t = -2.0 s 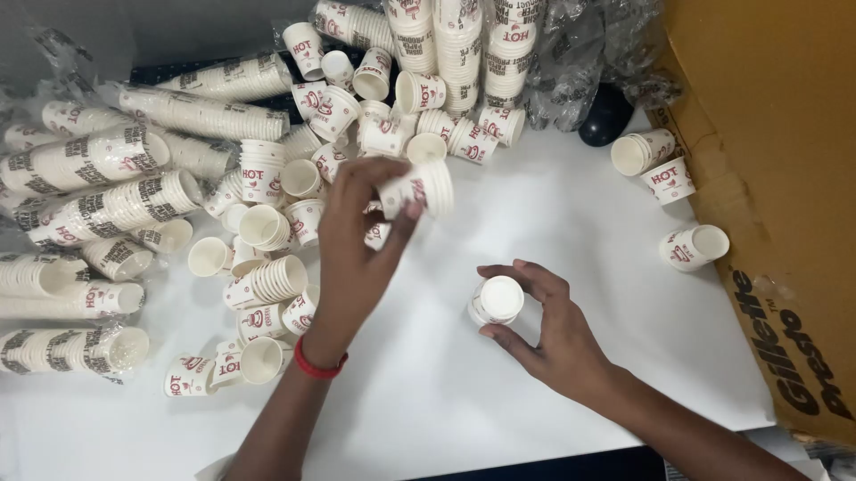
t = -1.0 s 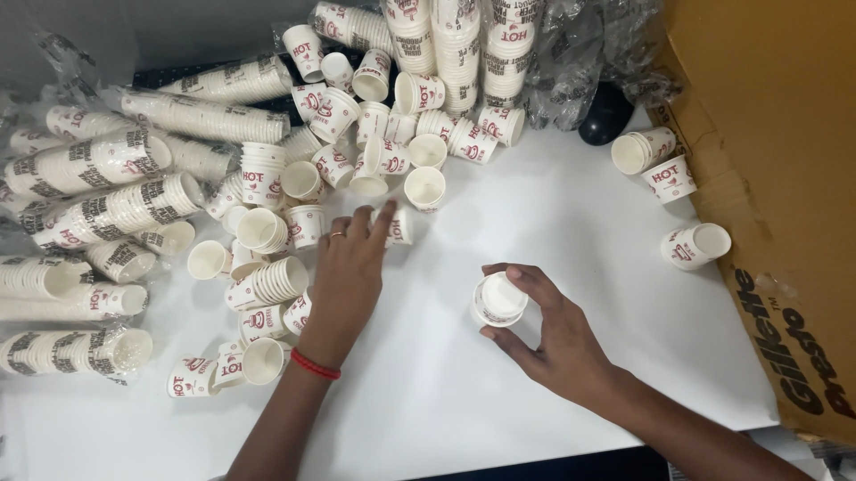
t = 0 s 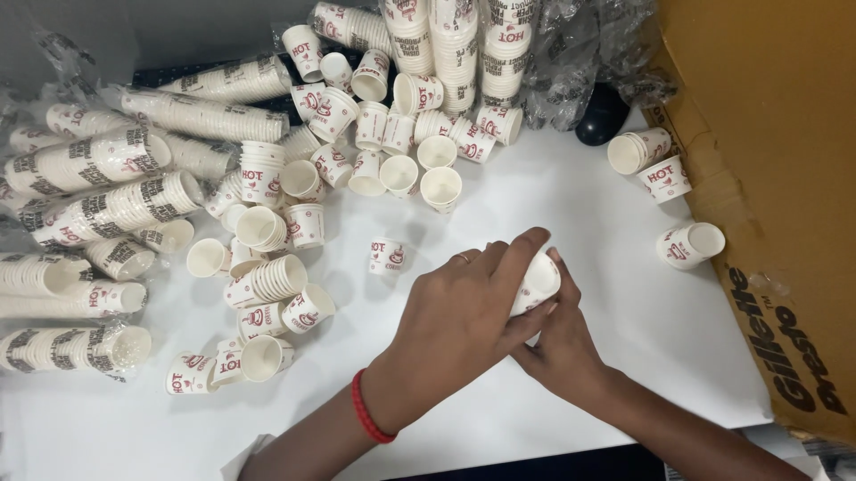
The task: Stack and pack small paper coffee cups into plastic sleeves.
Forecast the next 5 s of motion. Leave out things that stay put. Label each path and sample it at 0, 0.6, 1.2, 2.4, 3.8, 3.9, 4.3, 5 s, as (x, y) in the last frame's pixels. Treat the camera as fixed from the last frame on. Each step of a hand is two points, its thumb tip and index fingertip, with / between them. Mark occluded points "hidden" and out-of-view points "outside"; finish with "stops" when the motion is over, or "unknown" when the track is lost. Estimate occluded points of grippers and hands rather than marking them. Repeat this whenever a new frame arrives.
tall stack of paper cups: (515, 305) (500, 286) (501, 286) (518, 299) (612, 296) (611, 296) (624, 289) (637, 288)
short stack of paper cups: (532, 283) (504, 278) hidden hidden hidden hidden hidden hidden
white paper cup: (388, 257) (388, 257) (388, 257) (522, 271) hidden hidden hidden hidden
clear printed plastic sleeve: hidden hidden hidden hidden hidden hidden (597, 45) (484, 266)
left hand: (547, 307)/(536, 240) (520, 319)/(497, 259) (439, 289)/(418, 235) (568, 301)/(525, 288) (549, 132)/(564, 112) (577, 115)/(601, 98) (613, 114)/(637, 58) (426, 222)/(417, 202)
right hand: (502, 336)/(546, 262) (493, 332)/(522, 233) (491, 332)/(528, 228) (504, 336)/(502, 320) (608, 325)/(603, 251) (598, 321)/(599, 256) (631, 333)/(614, 251) (644, 331)/(647, 245)

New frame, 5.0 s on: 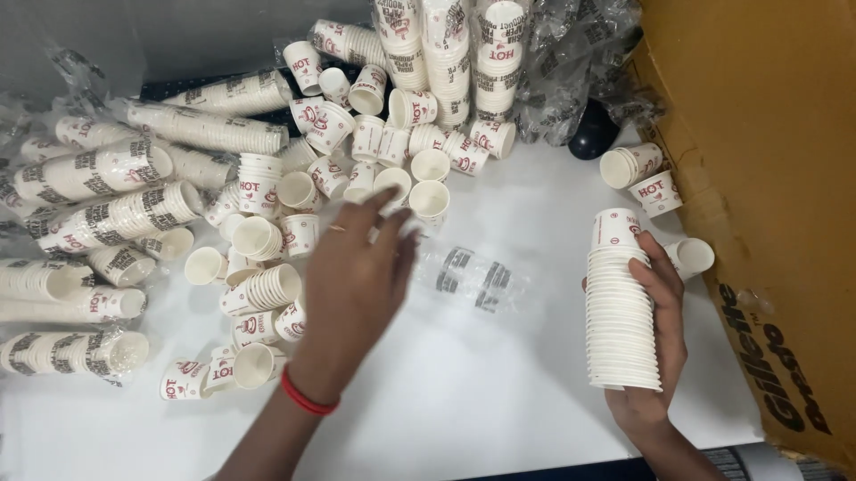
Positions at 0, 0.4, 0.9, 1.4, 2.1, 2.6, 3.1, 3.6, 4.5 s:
tall stack of paper cups: (621, 302) (618, 301) (557, 350) (520, 426) (501, 403) (502, 401) (504, 394) (500, 378) (480, 360)
clear printed plastic sleeve: (471, 278) (408, 264) (376, 244) (402, 251) (382, 258) (384, 269) (382, 278) (399, 289) (420, 285)
left hand: (415, 234)/(406, 215) (490, 337)/(516, 314) (409, 307)/(409, 296) (428, 324)/(446, 282) (427, 336)/(440, 293) (455, 347)/(465, 301) (460, 358)/(471, 320) (487, 380)/(499, 352) (438, 345)/(445, 330)
right hand: (625, 345)/(631, 259) (623, 347)/(629, 261) (542, 386)/(534, 317) (549, 465)/(502, 418) (503, 458)/(489, 374) (503, 436)/(489, 360) (507, 422)/(489, 351) (504, 409)/(518, 321) (483, 404)/(498, 349)

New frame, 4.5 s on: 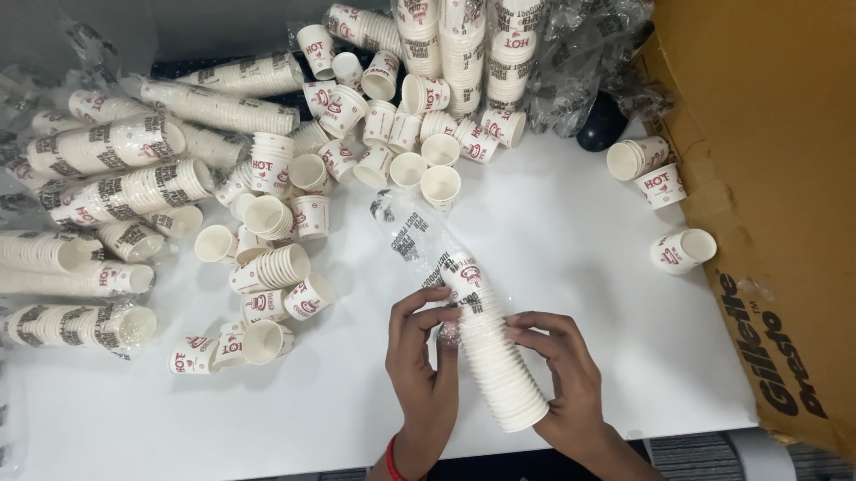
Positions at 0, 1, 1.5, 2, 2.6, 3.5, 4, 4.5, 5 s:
tall stack of paper cups: (492, 342) (502, 313) (505, 295) (483, 310) (501, 287) (494, 302) (481, 295) (489, 297) (363, 296)
clear printed plastic sleeve: (435, 267) (476, 272) (483, 272) (470, 300) (498, 287) (509, 302) (481, 295) (489, 294) (363, 296)
left hand: (451, 327)/(458, 312) (486, 359)/(483, 360) (511, 372)/(518, 370) (521, 391)/(530, 388) (533, 397)/(552, 389) (504, 325)/(492, 297) (514, 325)/(479, 283) (525, 339)/(500, 292) (339, 341)/(315, 285)
right hand: (494, 385)/(511, 331) (511, 353)/(541, 327) (525, 330)/(545, 318) (498, 363)/(522, 301) (524, 325)/(550, 306) (565, 287)/(568, 277) (493, 330)/(497, 305) (500, 315)/(508, 316) (531, 281)/(526, 255)

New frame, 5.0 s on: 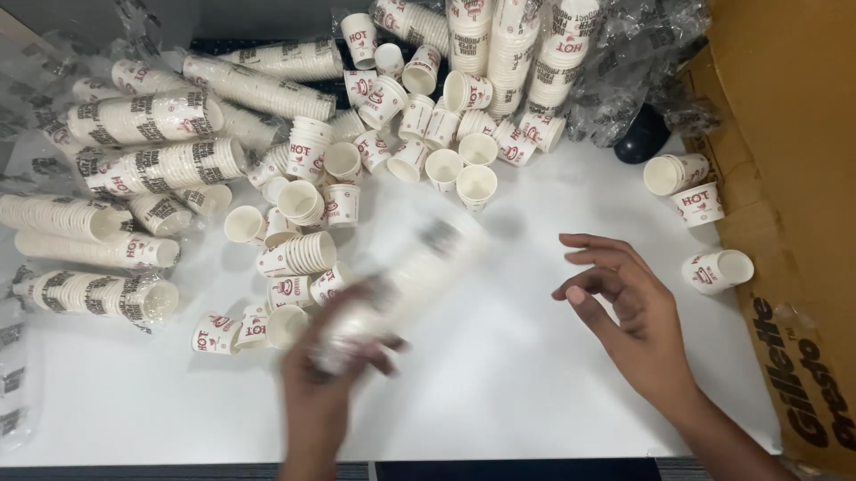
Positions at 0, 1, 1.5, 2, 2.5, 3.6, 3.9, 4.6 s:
stack of nested paper cups: (297, 257) (334, 247) (355, 253) (488, 307) (495, 317) (527, 309) (548, 301) (540, 295)
white paper cup: (330, 285) (438, 258) (455, 249) stops
white paper cup: (290, 290) (410, 266) (429, 252) stops
white paper cup: (288, 326) (405, 310) (444, 291) (444, 291) (444, 291) (444, 291) (444, 291) (420, 311)
left hand: (372, 335)/(352, 276) (440, 313)/(403, 255) (367, 275)/(352, 226) (489, 341)/(488, 277) (514, 342)/(508, 282) (538, 341)/(509, 287) (536, 325)/(556, 281) (472, 322)/(469, 284)
right hand: (571, 292)/(568, 264) (517, 286)/(502, 264) (498, 310)/(480, 290) (529, 329)/(520, 282) (550, 315)/(560, 282) (535, 339)/(566, 282) (541, 331)/(554, 265) (541, 332)/(538, 279)

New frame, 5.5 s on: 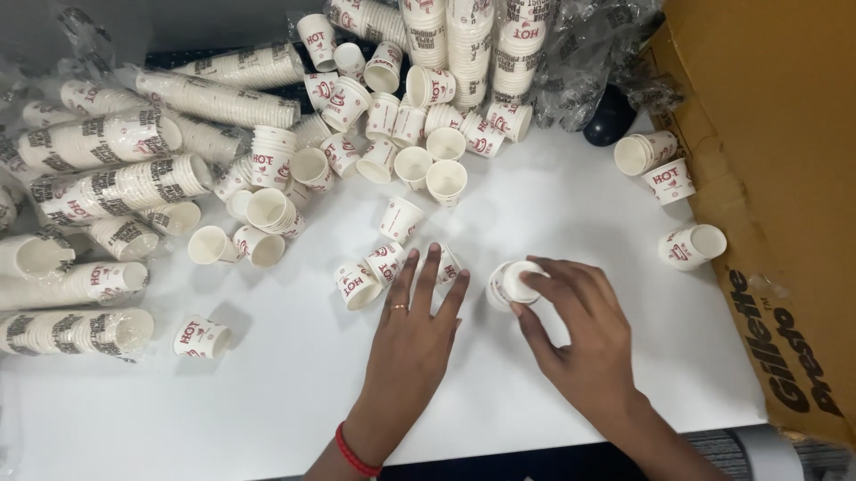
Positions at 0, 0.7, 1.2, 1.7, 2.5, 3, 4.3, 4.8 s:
stack of nested paper cups: (508, 287) (497, 301) (503, 298) (503, 298) (503, 298) (502, 302) (496, 310) (503, 293)
white paper cup: (400, 219) (400, 219) (400, 219) (400, 219) (400, 219) (400, 219) (398, 205) (464, 285)
white paper cup: (441, 265) (497, 295) hidden hidden hidden hidden hidden hidden
white paper cup: (387, 261) (387, 261) (387, 261) (407, 272) (488, 365) (504, 299) hidden hidden
white paper cup: (357, 283) (357, 283) (357, 283) (369, 295) (463, 370) (417, 338) (498, 322) hidden
white paper cup: (693, 246) (686, 246) (664, 261) (579, 275) (509, 371) hidden hidden hidden
left hand: (458, 321)/(463, 270) (524, 332)/(529, 291) (463, 308)/(452, 248) (411, 290)/(400, 246) (499, 384)/(497, 337) (372, 304)/(413, 294) (425, 239)/(416, 214) (470, 307)/(463, 266)
right hand: (521, 305)/(529, 273) (658, 269)/(671, 240) (659, 274)/(677, 238) (570, 295)/(581, 257) (496, 403)/(498, 357) (500, 323)/(496, 287) (499, 322)/(481, 275) (495, 321)/(538, 238)

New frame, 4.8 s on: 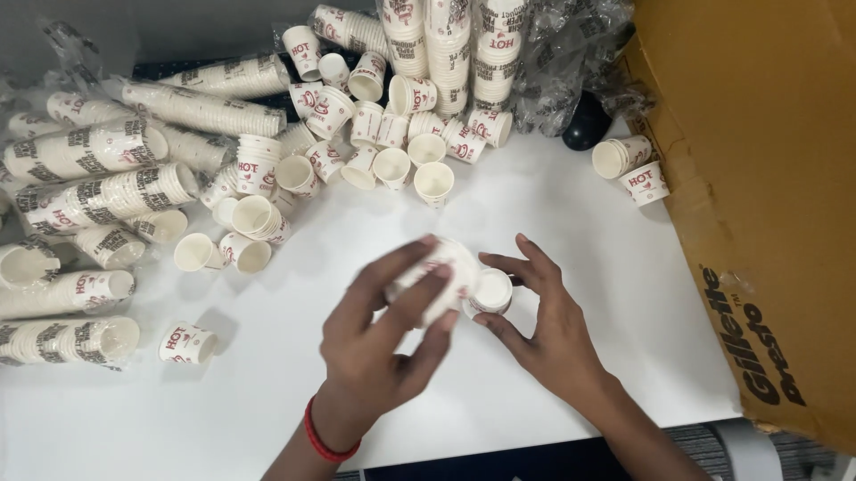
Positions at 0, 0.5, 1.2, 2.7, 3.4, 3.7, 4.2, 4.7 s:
stack of nested paper cups: (488, 293) (506, 303) (502, 288) (484, 284) (481, 286) (477, 291) (495, 260) (469, 309)
white paper cup: (435, 278) (510, 297) hidden hidden hidden hidden hidden hidden
white paper cup: (433, 183) (433, 183) (438, 236) (485, 277) hidden hidden hidden hidden
short stack of paper cups: (449, 136) (449, 136) (449, 136) (452, 152) (531, 178) (524, 248) (521, 234) (475, 357)
white paper cup: hidden hidden hidden hidden (496, 177) (535, 175) stops
left hand: (452, 305)/(443, 264) (529, 359)/(523, 246) (423, 290)/(435, 273) (493, 310)/(451, 261) (493, 309)/(447, 263) (493, 309)/(447, 265) (483, 309)/(427, 261) (443, 283)/(462, 255)
right hand: (481, 320)/(521, 238) (493, 334)/(544, 240) (557, 341)/(593, 305) (462, 187)/(440, 147) (541, 182)/(541, 157) (544, 262)/(561, 196) (537, 241)/(532, 203) (468, 396)/(479, 315)

